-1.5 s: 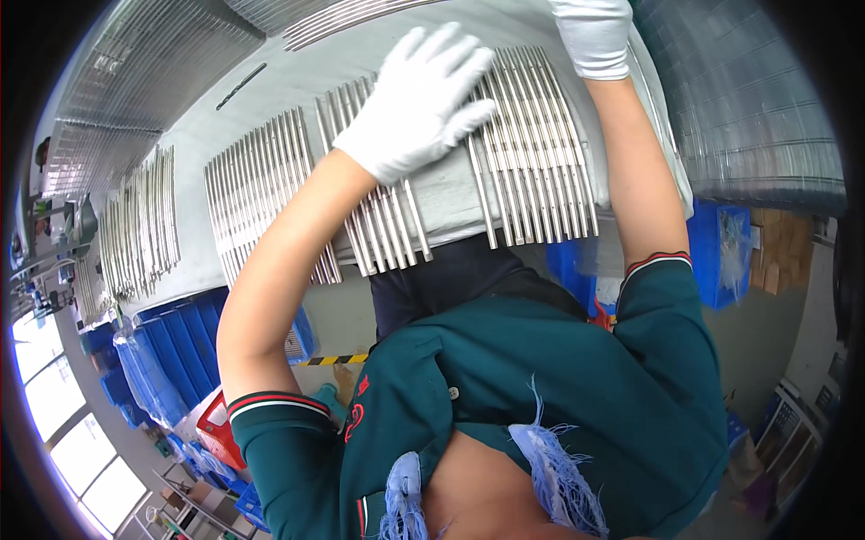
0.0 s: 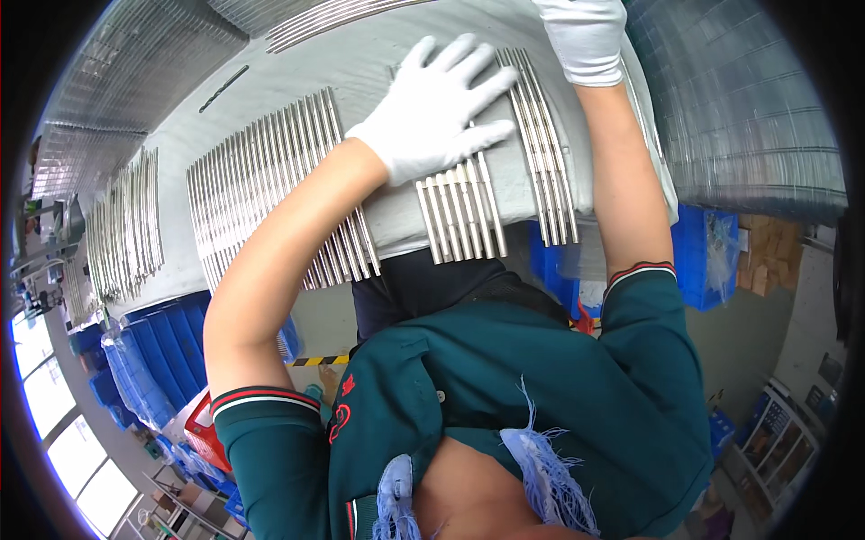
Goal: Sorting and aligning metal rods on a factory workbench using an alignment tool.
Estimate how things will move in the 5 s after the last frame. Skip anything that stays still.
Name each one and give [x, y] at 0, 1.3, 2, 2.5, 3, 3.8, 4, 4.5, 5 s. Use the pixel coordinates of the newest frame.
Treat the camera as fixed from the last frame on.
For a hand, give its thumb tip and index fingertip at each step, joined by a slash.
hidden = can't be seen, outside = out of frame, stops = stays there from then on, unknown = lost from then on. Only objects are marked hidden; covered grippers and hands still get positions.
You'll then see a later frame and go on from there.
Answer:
row of shiny metal rods: [378, 173] [323, 187] [326, 188] [329, 187] [321, 189] [330, 188] [332, 187] [325, 188] [323, 188]
left hand: [505, 128]/[505, 66] [537, 277]/[550, 202] [488, 286]/[487, 195] [525, 292]/[541, 204] [520, 284]/[545, 208] [490, 283]/[512, 194] [468, 291]/[486, 201] [483, 284]/[506, 200] [421, 292]/[396, 196]

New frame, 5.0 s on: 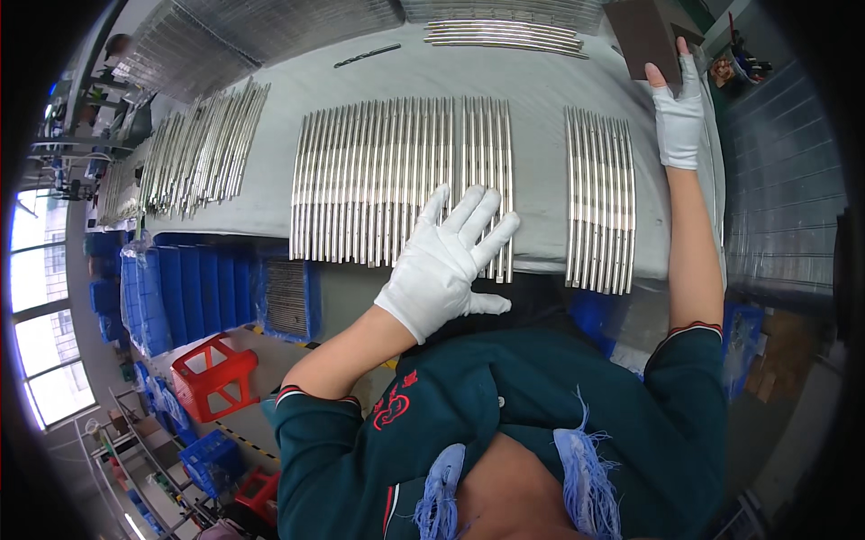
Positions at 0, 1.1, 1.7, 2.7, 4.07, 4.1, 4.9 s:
left hand: [501, 307]/[512, 214] [527, 313]/[553, 232] [459, 296]/[455, 209] [472, 311]/[474, 223] [448, 306]/[437, 216] [442, 302]/[426, 214] [484, 267]/[428, 169]

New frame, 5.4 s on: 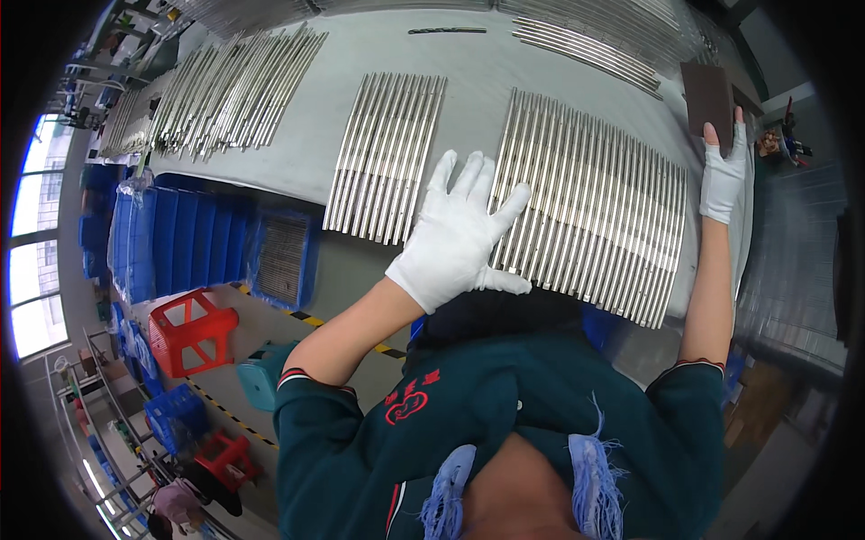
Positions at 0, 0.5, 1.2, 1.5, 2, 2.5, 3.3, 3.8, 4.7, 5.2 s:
row of shiny metal rods: [516, 186] [498, 187] [502, 178] [502, 179] [503, 175] [525, 183] [528, 183] [520, 185] [539, 187] [554, 192]
left hand: [527, 291]/[519, 182] [503, 291]/[480, 173] [488, 311]/[486, 205] [476, 307]/[475, 203] [478, 308]/[479, 203] [503, 291]/[491, 181] [444, 284]/[431, 181] [421, 269]/[391, 169] [324, 104]/[386, 80] [465, 236]/[456, 157]

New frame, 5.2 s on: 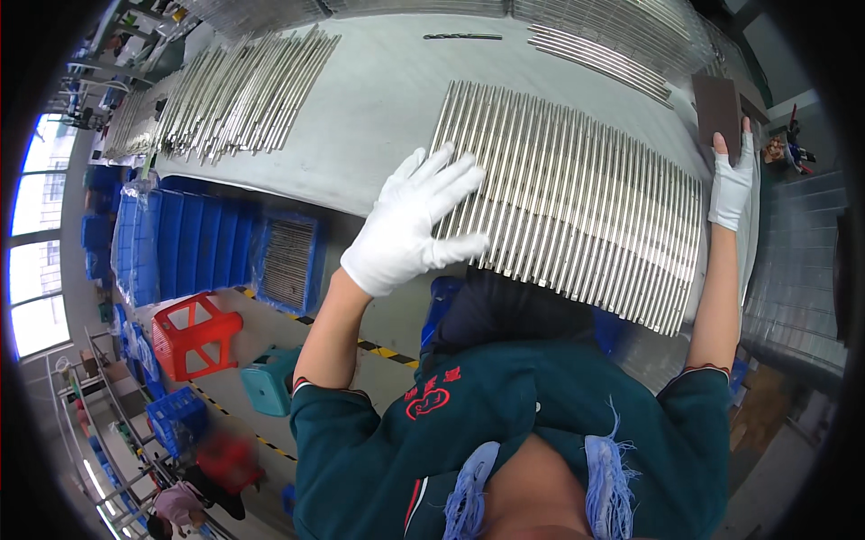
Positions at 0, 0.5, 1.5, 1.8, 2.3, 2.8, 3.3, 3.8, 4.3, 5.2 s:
brown rectangular alignment block: [718, 113] [716, 110] [548, 142] [526, 138] [631, 111] [732, 110] [734, 111] [742, 119] stops
row of shiny metal rods: [570, 198] [569, 193] [554, 199] [548, 201] [558, 200] [561, 196] [568, 205] [570, 202] stops
left hand: [483, 243]/[472, 163] [466, 274]/[485, 198] [476, 270]/[490, 225] [489, 272]/[495, 224] [485, 274]/[491, 225] [476, 278]/[488, 213] [469, 201]/[439, 153] [523, 258]/[513, 155] [477, 225]/[457, 141] [468, 226]/[432, 142]
right hand: [717, 129]/[741, 117] [714, 130]/[741, 114] [576, 172]/[561, 110] [555, 163]/[525, 109] [651, 147]/[656, 92] [727, 129]/[754, 120] [727, 129]/[755, 123] [737, 132]/[760, 134] [738, 137]/[759, 138] [735, 133]/[755, 131]

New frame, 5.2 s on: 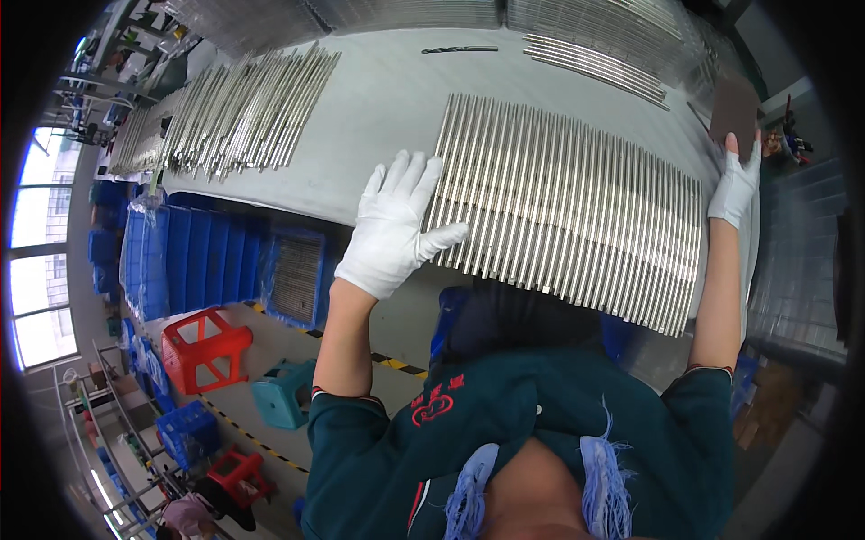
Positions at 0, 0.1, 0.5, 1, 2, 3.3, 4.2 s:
brown rectangular alignment block: [734, 115] [734, 116] [730, 113] [494, 35] [456, 51] [498, 51] [494, 52]
row of shiny metal rods: [568, 205] [569, 206] [566, 204] [561, 208] [532, 221] [527, 211] [523, 209]
left hand: [473, 237]/[435, 156] [472, 236]/[438, 159] [492, 216]/[469, 134] [513, 311]/[520, 221] [493, 329]/[515, 253] [529, 324]/[561, 259] [521, 326]/[553, 267]
right hand: [732, 131]/[752, 127] [731, 128]/[753, 126] [727, 127]/[751, 123] [546, 36]/[493, 53] [488, 46]/[449, 80] [540, 57]/[497, 78] [545, 56]/[500, 79]

